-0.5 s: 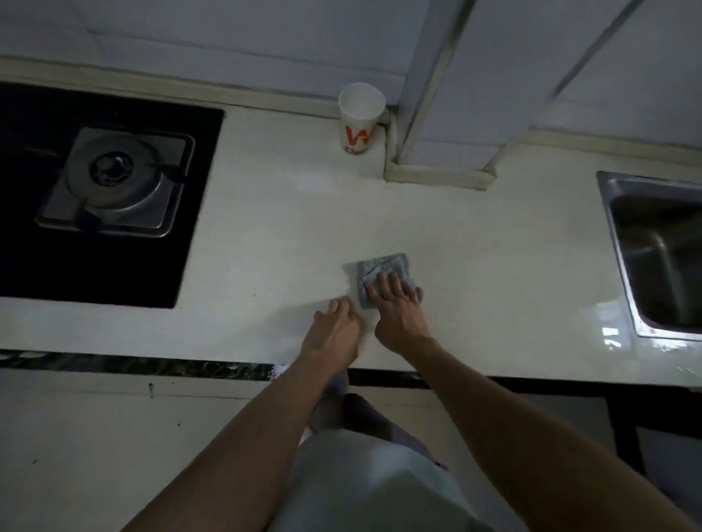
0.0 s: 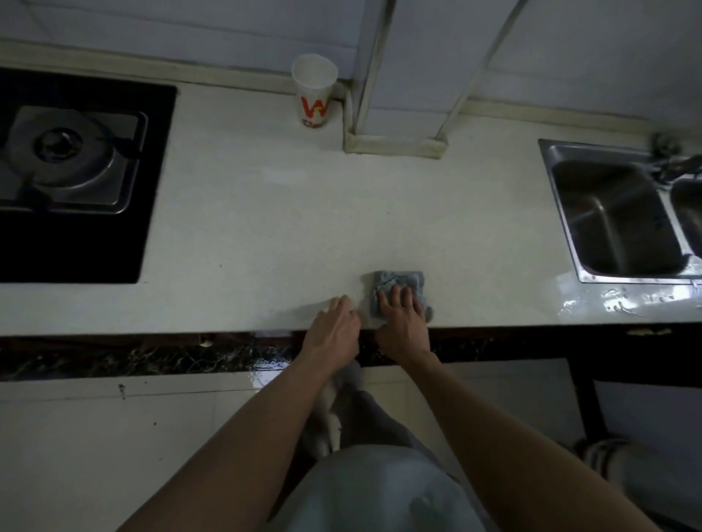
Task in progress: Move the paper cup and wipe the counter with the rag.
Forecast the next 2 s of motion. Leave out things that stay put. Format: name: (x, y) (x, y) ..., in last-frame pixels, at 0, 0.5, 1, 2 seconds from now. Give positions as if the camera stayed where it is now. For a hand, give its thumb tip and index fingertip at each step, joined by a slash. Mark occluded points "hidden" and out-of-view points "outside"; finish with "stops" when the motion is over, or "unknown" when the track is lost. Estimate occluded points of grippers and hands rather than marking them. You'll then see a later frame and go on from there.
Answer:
blue-grey rag: (398, 293) (376, 218) (545, 243) (348, 296)
left hand: (349, 325)/(352, 316) (366, 305)/(365, 281) (442, 278)/(440, 265) (317, 312)/(320, 300)
right hand: (384, 321)/(384, 283) (382, 244)/(363, 215) (543, 270)/(538, 239) (353, 334)/(334, 318)

